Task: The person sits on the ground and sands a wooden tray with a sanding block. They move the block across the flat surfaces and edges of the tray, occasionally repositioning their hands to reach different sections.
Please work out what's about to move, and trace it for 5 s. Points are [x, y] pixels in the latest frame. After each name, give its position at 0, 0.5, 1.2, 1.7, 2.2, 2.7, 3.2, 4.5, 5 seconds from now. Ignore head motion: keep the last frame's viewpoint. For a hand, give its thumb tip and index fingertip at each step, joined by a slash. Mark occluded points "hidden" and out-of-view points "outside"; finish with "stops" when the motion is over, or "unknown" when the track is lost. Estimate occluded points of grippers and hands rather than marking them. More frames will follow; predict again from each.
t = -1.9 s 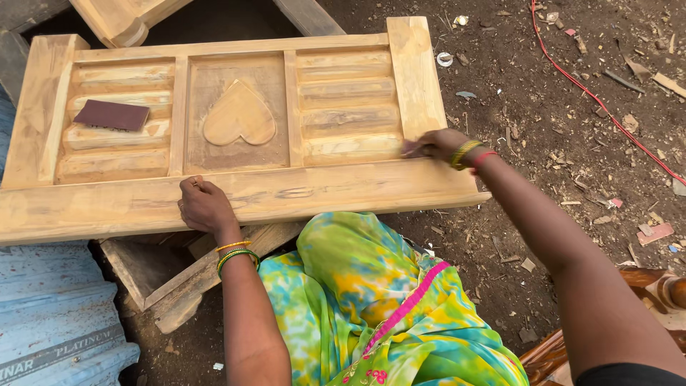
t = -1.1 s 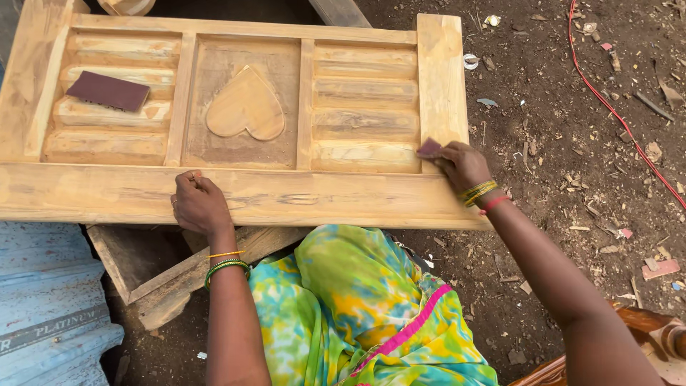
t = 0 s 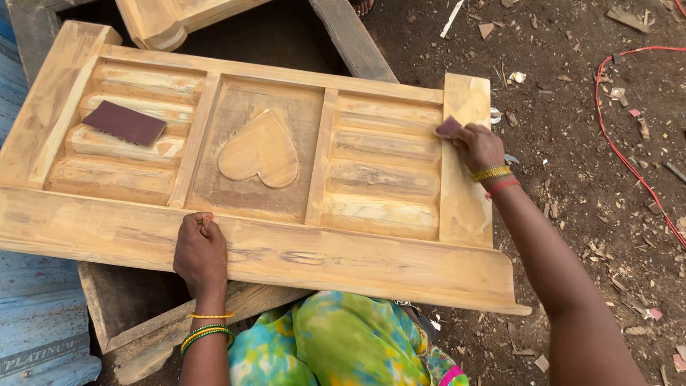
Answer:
small folded maroon sandpaper piece: [449, 129] [450, 70] [423, 78] [454, 72] [449, 139] [457, 93] [483, 68] [476, 190] [494, 66]
right hand: [451, 137]/[453, 134] [450, 84]/[448, 81] [420, 83]/[420, 81] [457, 90]/[452, 88] [456, 150]/[458, 150] [470, 99]/[468, 96] [488, 79]/[486, 78] [489, 199]/[486, 192] [500, 83]/[502, 77]

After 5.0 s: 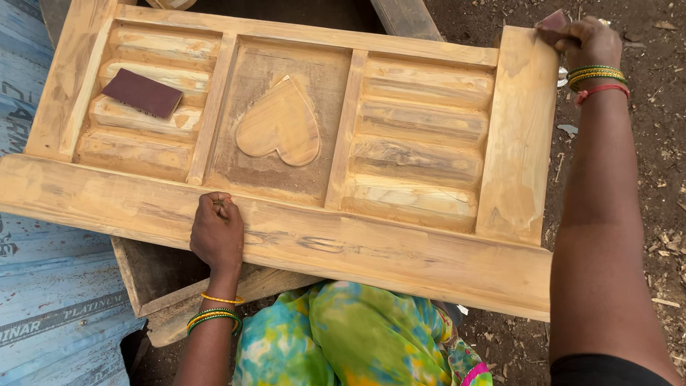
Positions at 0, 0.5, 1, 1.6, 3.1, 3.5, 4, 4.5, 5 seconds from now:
small folded maroon sandpaper piece: [553, 27] [524, 195] [523, 29] [499, 74] [505, 127] [506, 188] [497, 203] [362, 168] [374, 169]
left hand: [229, 203]/[224, 202] [230, 200]/[226, 199] [232, 205]/[227, 204] [230, 201]/[226, 198] [242, 203]/[234, 204] [240, 199]/[232, 199] stops
right hand: [559, 49]/[562, 41] [539, 208]/[533, 200] [528, 48]/[524, 45] [507, 86]/[505, 85] [502, 147]/[507, 145] [516, 210]/[521, 198] [497, 215]/[508, 189] [373, 171]/[361, 171] [390, 169]/[374, 168]

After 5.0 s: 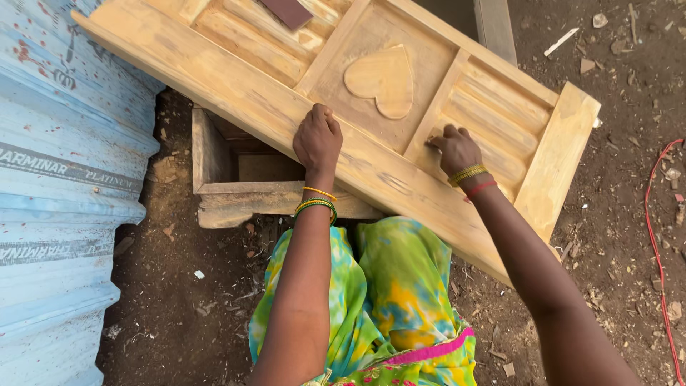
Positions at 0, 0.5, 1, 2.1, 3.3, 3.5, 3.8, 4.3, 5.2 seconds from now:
small folded maroon sandpaper piece: [433, 140] [425, 138] [443, 150] [435, 134] [434, 161] [443, 169] [485, 198] stops
right hand: [448, 145]/[433, 139] [437, 141]/[433, 141] [447, 150]/[449, 147] [436, 140]/[435, 140] [446, 167]/[447, 157] [447, 172]/[448, 169] [485, 195]/[489, 197] [487, 199]/[490, 200] [455, 183]/[456, 185]

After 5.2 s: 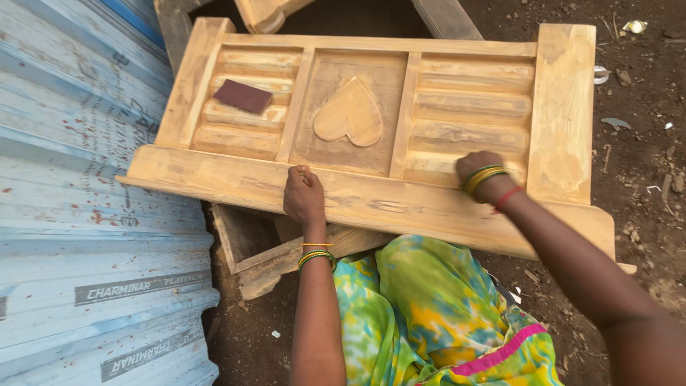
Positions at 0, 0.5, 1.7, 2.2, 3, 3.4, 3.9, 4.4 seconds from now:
small folded maroon sandpaper piece: [504, 184] [505, 184] [428, 149] [407, 140] [410, 146] [407, 153] [418, 154] [415, 142]
right hand: [465, 177]/[468, 178] [504, 184]/[509, 187] [432, 150]/[429, 146] [409, 139]/[413, 143] [413, 146]/[411, 148] [412, 146]/[414, 146] [424, 152]/[431, 152] [415, 143]/[419, 144]

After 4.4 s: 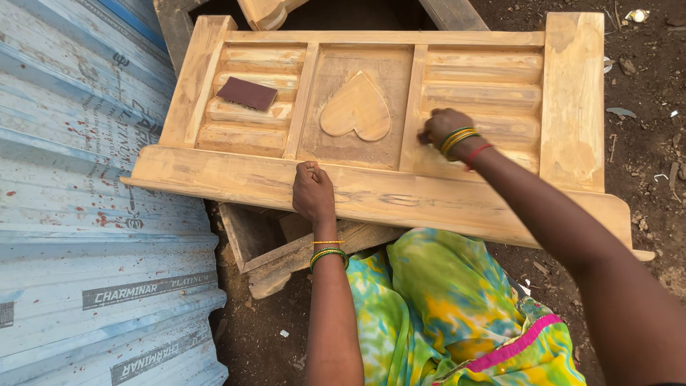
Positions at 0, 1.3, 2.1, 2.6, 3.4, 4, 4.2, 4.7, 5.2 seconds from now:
small folded maroon sandpaper piece: [423, 137] [492, 141] [534, 163] [538, 166] [539, 147] [543, 139] [547, 154] [580, 125] [543, 96]
right hand: [423, 139]/[427, 140] [494, 137]/[498, 139] [530, 160]/[555, 147] [536, 154]/[549, 150] [545, 140]/[560, 144] [540, 146]/[560, 145] [546, 155]/[558, 152] [577, 125]/[588, 131] [546, 99]/[553, 99]

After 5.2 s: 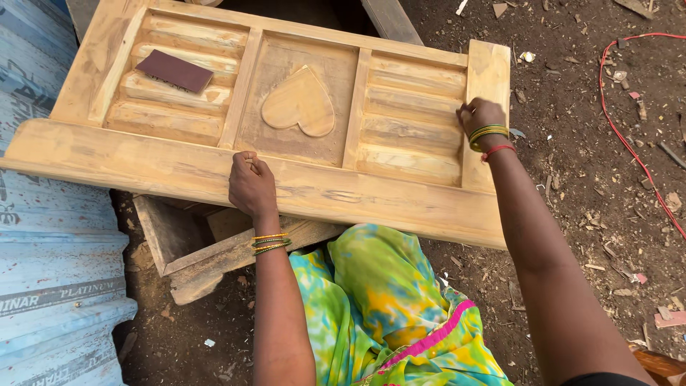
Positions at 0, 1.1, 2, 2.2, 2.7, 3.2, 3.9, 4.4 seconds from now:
small folded maroon sandpaper piece: [461, 115] hidden [360, 115] [423, 118] hidden hidden hidden hidden
right hand: [463, 117]/[468, 117] [440, 114]/[441, 120] [365, 112]/[370, 113] [422, 119]/[425, 118] [455, 114]/[457, 118] [460, 122]/[466, 125] stops

